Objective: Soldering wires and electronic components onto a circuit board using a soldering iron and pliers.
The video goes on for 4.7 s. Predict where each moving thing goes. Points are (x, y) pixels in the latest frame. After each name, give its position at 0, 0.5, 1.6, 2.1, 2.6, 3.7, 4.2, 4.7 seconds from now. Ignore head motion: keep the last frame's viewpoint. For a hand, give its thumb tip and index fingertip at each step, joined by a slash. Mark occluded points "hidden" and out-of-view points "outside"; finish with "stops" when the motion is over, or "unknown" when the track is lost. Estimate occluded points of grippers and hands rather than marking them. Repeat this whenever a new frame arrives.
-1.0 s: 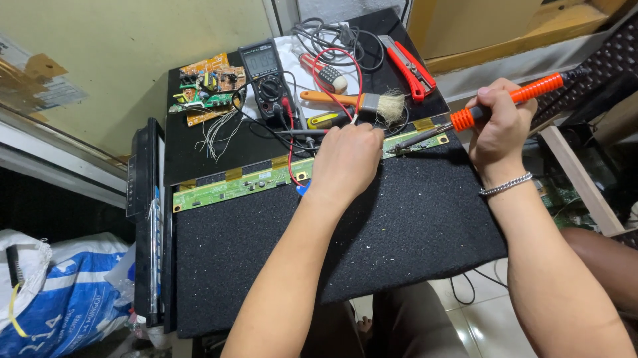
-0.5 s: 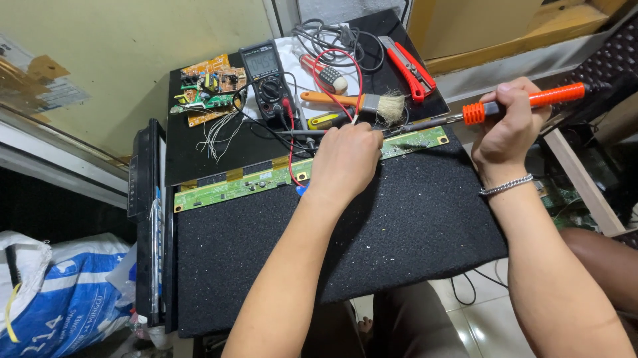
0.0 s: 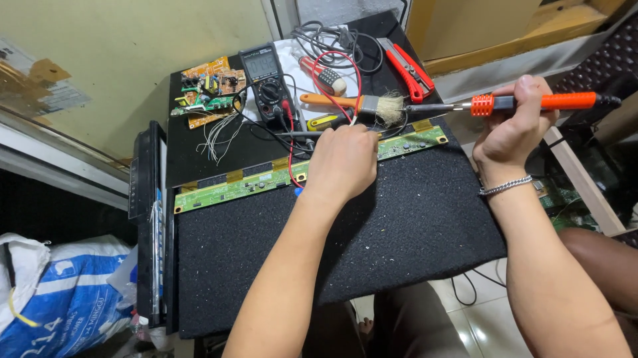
orange soldering iron: (503, 103) (535, 70) (529, 85) (464, 142) (426, 159) (419, 152) (410, 163) (415, 161)
left hand: (368, 147)/(366, 156) (377, 142)/(365, 148) (473, 231)/(453, 232) (487, 230)/(458, 238) (478, 224)/(457, 230) (481, 221)/(461, 227) (483, 221)/(461, 226) (488, 227)/(460, 226)
right hand: (525, 84)/(503, 101) (559, 65)/(546, 67) (561, 80)/(540, 92) (485, 142)/(475, 150) (438, 153)/(430, 162) (437, 146)/(433, 155) (420, 157)/(412, 172) (423, 153)/(409, 166)

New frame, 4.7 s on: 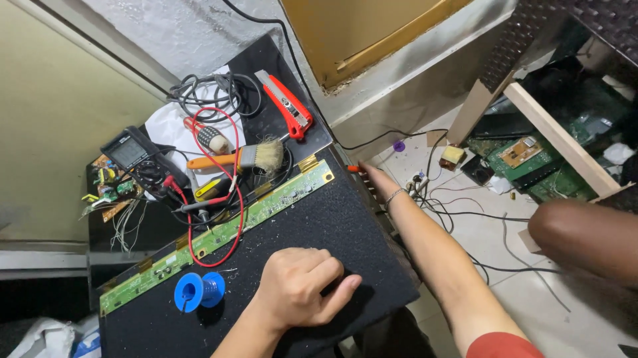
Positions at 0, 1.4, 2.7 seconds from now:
red utility knife: (285, 103) (271, 98) (324, 72)
left hand: (358, 277)/(329, 282) (107, 260)/(120, 266) (113, 215)/(128, 222)
right hand: (358, 159)/(351, 175) (275, 119)/(292, 104) (341, 48)/(327, 58)

